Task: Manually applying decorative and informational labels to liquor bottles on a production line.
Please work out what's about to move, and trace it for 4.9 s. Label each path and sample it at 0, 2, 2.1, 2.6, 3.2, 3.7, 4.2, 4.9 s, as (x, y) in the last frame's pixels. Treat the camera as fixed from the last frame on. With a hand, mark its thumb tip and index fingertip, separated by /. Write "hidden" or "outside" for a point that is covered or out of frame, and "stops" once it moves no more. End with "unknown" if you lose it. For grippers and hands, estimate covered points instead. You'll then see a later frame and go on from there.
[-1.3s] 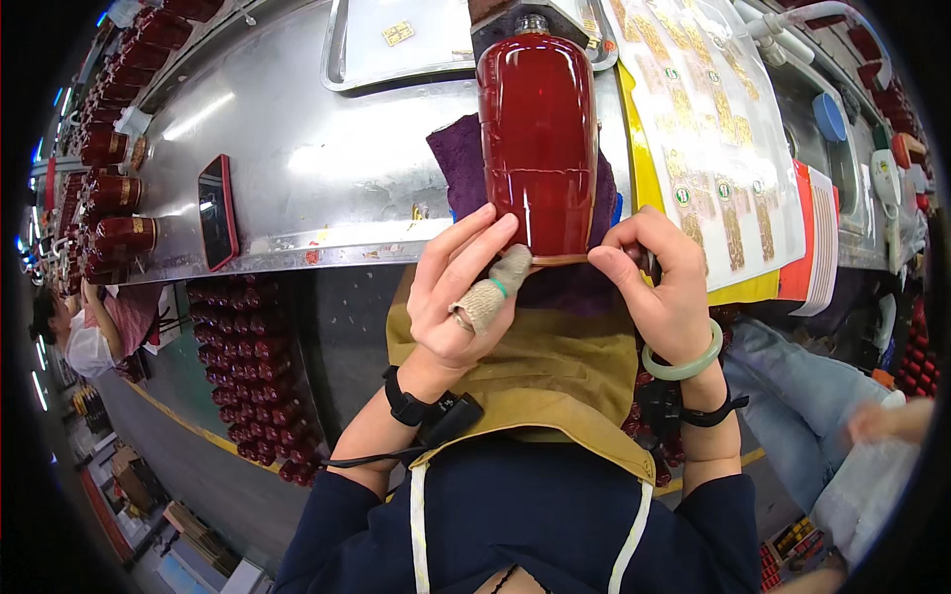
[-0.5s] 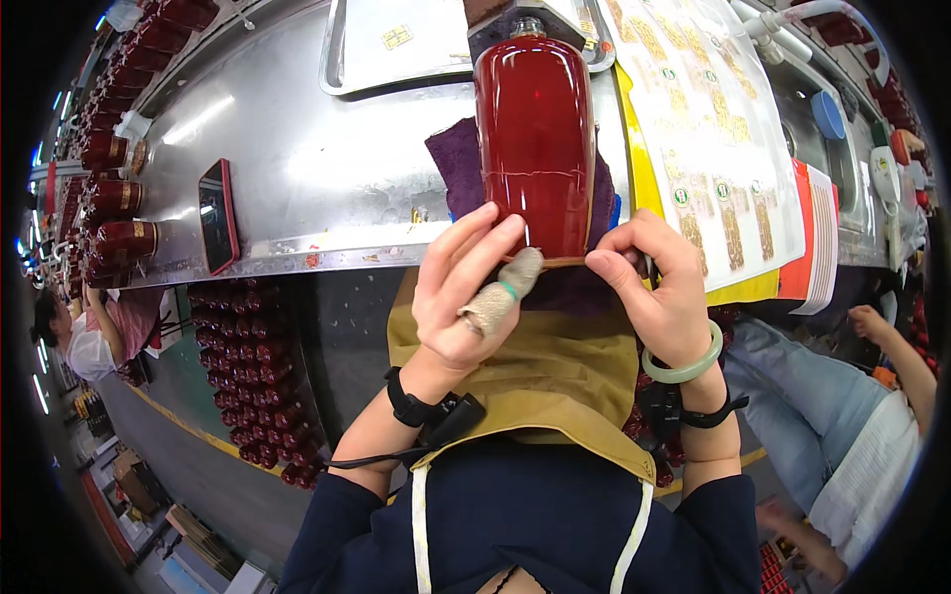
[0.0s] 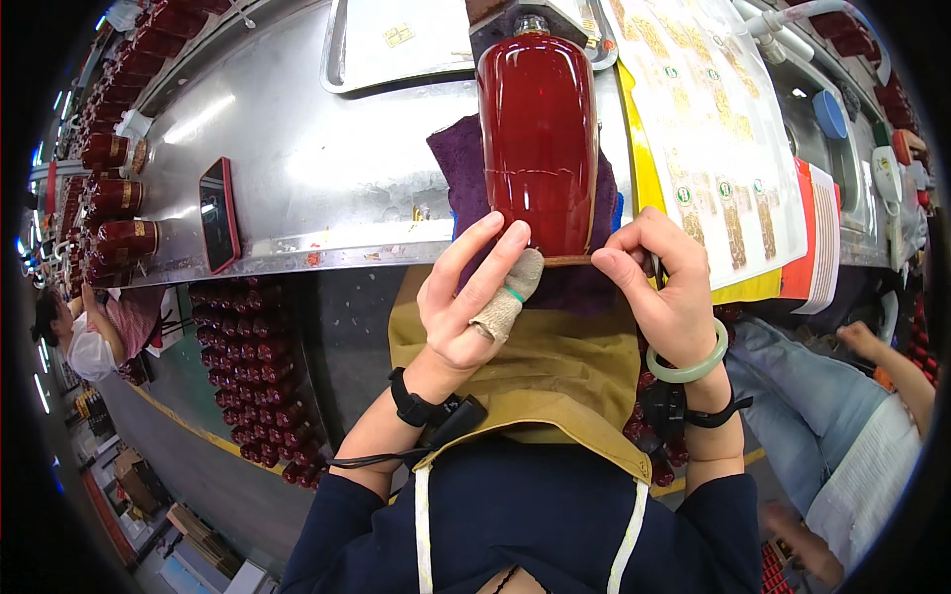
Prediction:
red glass liquor bottle: (538, 146) (538, 146) (536, 147) (535, 147) (535, 148) (535, 147) (534, 145) (517, 134)
dark flat scraper: (654, 269) (653, 271) (649, 269) (643, 269) (642, 270) (645, 267) (624, 260) (637, 208)
thin gold trim strip: (565, 260) (562, 262) (562, 261) (554, 260) (560, 262) (565, 260) (547, 259) (533, 233)
left hand: (512, 263)/(516, 256) (515, 261)/(511, 257) (513, 263)/(517, 259) (522, 254)/(518, 242) (517, 265)/(527, 256) (522, 261)/(526, 257) (514, 248)/(505, 228) (494, 239)/(488, 216)
right hand: (593, 257)/(612, 259) (593, 261)/(614, 264) (591, 259)/(611, 262) (581, 259)/(602, 262) (584, 256)/(601, 260) (591, 252)/(609, 253) (570, 246)/(590, 247) (707, 230)/(742, 207)

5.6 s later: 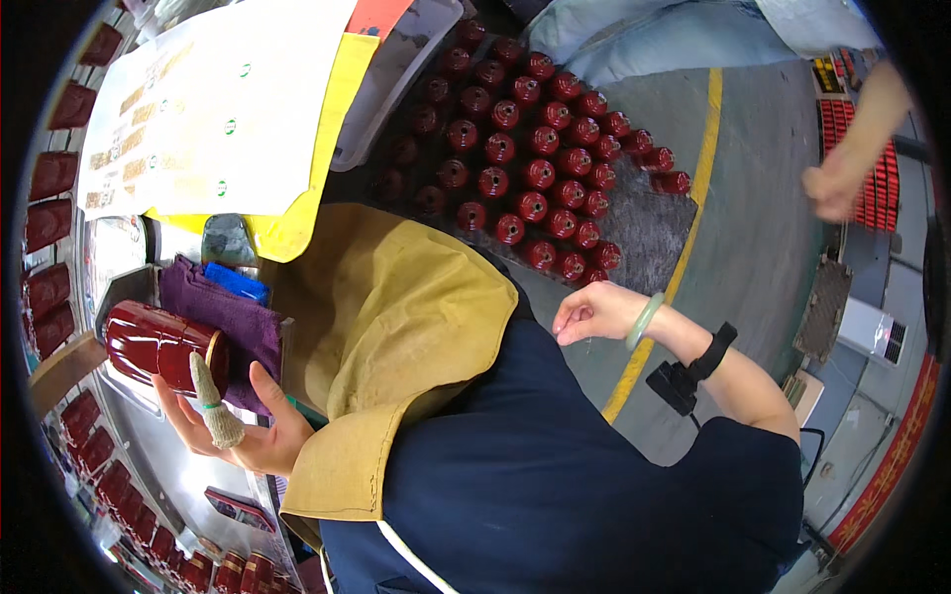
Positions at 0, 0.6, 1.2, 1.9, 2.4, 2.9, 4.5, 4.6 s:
red glass liquor bottle: (163, 346) (164, 341) (162, 333) (169, 338) (176, 333) (170, 330) (183, 307) (183, 307)
thin gold trim strip: (214, 353) hidden hidden (231, 351) (235, 348) (234, 354) (261, 318) (261, 318)
left hand: (242, 360)/(190, 359) (231, 349)/(187, 346) (220, 348)/(175, 345) (216, 359)/(176, 363) (203, 379)/(159, 385) (195, 371)/(144, 374) outside outside/(204, 555)
right hand: (556, 348)/(557, 337) (562, 343)/(553, 332) (554, 320)/(548, 314) (540, 318)/(539, 310) (583, 92)/(594, 74) (533, 118)/(541, 101) (260, 223)/(241, 207) (245, 228)/(214, 216)

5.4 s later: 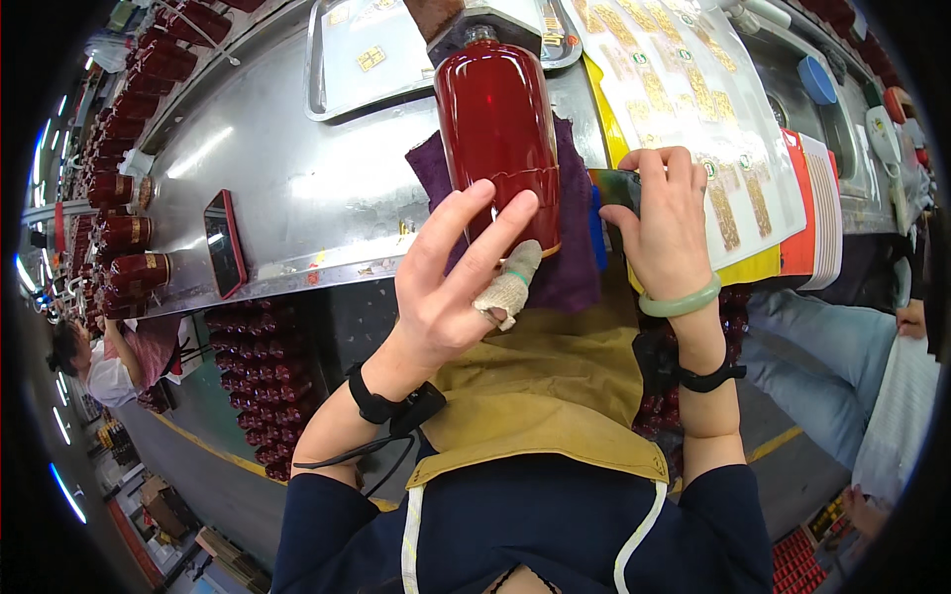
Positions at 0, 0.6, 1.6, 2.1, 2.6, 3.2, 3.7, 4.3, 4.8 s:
dark flat scraper: (618, 196) (625, 247) (563, 279) (572, 277) (562, 281) (549, 282) (565, 282) (580, 273) (571, 289)
thin gold trim strip: (548, 251) (547, 245) (526, 250) (516, 253) hidden hidden (509, 255) (516, 254) (526, 251)
left hand: (511, 259)/(522, 252) (514, 248)/(530, 213) (509, 246)/(507, 238) (484, 255)/(453, 224) (508, 247)/(501, 220) (499, 248)/(497, 231) (474, 249)/(458, 220) (478, 249)/(457, 222) (494, 253)/(510, 237)
right hand: (619, 199)/(632, 160) (628, 227)/(639, 202) (564, 254)/(582, 239) (570, 252)/(587, 238) (560, 258)/(578, 243) (546, 263)/(566, 250) (562, 258)/(579, 246) (579, 247)/(596, 233) (565, 266)/(579, 251)

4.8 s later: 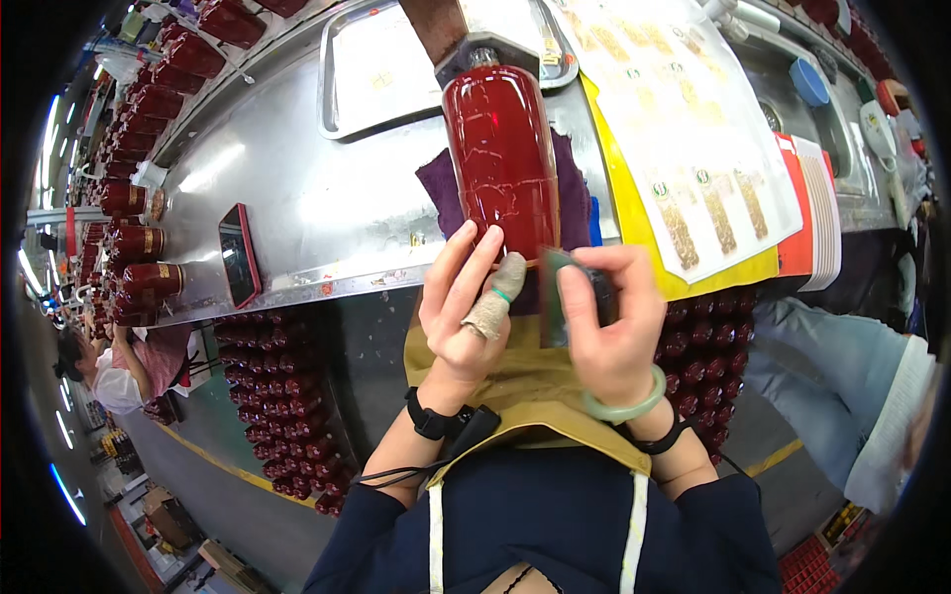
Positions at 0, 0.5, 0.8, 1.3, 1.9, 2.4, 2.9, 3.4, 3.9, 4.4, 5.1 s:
dark flat scraper: (572, 296) (667, 217) (678, 203) (702, 171) (739, 118) (610, 163) (644, 198) (623, 205) stops
gold label with green emblem: hidden hidden hidden hidden (660, 136) (512, 187) (519, 226) stops
thin gold trim strip: (530, 263) (519, 268) (524, 271) (522, 275) (519, 272) (507, 264) stops
left hand: (500, 265)/(515, 249) (510, 259)/(474, 185) (527, 259)/(470, 169) (516, 262)/(464, 171) (527, 267)/(458, 160) (520, 205)/(498, 147) (464, 231)/(452, 204) (463, 218)/(454, 198) stops
right hand: (567, 274)/(579, 260) (667, 194)/(655, 185) (740, 103)/(720, 75) (754, 95)/(758, 101) (695, 105)/(658, 83) (550, 223)/(530, 155) (590, 207)/(610, 218) (569, 207)/(574, 215) stops

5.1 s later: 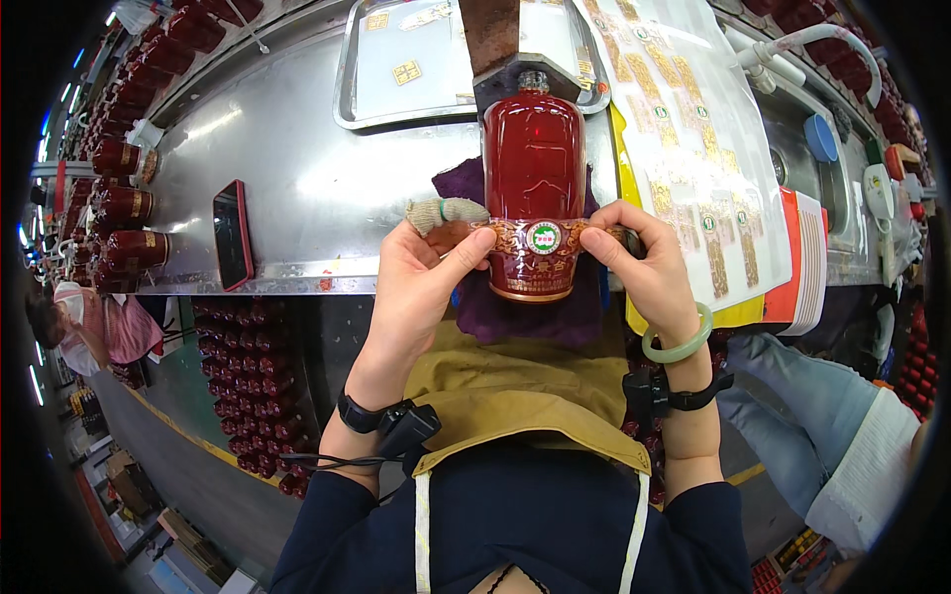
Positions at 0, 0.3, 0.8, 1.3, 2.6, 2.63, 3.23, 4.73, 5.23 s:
dark flat scraper: (632, 242) (628, 243) (627, 244) (648, 244) (607, 257) (607, 258) (533, 326) hidden hidden
gold label with green emblem: (538, 248) (538, 250) (538, 250) (540, 248) (533, 246) (534, 246) (535, 241) (515, 226) (519, 233)
left hand: (485, 235)/(478, 212) (485, 238)/(478, 216) (488, 237)/(478, 212) (490, 233)/(472, 202) (516, 245)/(474, 170) (516, 245)/(474, 170) (509, 238)/(476, 170) (522, 300)/(474, 234) (537, 302)/(462, 213)
right hand: (582, 237)/(586, 241) (581, 238)/(585, 241) (579, 238)/(586, 241) (637, 206)/(645, 186) (552, 268)/(580, 230) (552, 268)/(580, 228) (578, 347)/(558, 331) (598, 232)/(610, 204) (510, 311)/(570, 196)

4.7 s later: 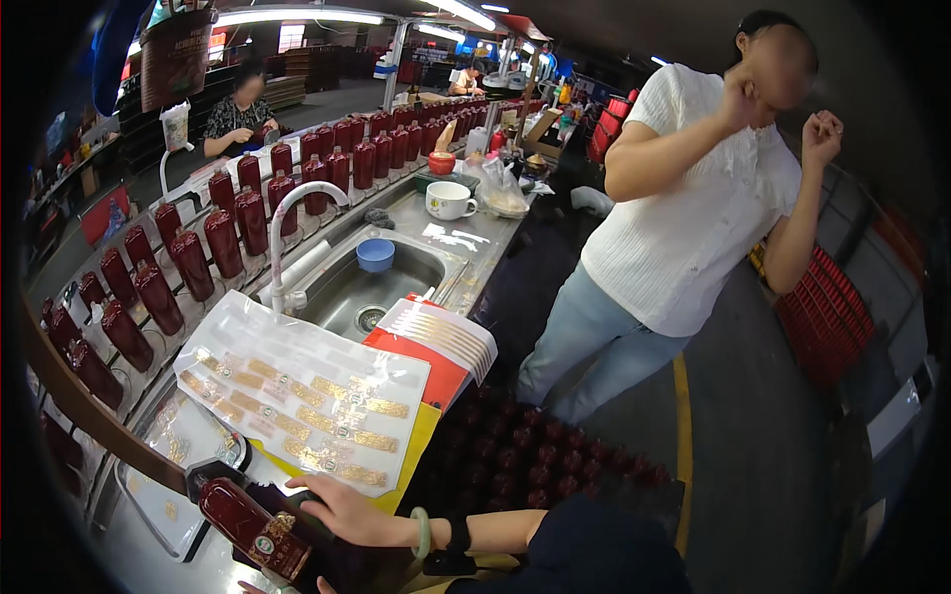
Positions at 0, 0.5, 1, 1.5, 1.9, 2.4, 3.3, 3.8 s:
gold label with green emblem: (270, 545) (277, 546) (293, 538) (284, 539) (278, 548) (285, 543) stops
left hand: (322, 571)/(261, 565) (333, 564)/(252, 560) (326, 562)/(261, 550) (319, 564)/(247, 560) (318, 563)/(254, 550) (312, 567)/(265, 550) (319, 571)/(278, 555) (316, 570)/(283, 556)
right hand: (303, 506)/(292, 488) (322, 581)/(261, 511) (316, 557)/(268, 502) (312, 566)/(262, 504) (292, 532)/(275, 499) (285, 536)/(275, 502) (283, 540)/(274, 504) (294, 503)/(284, 491)

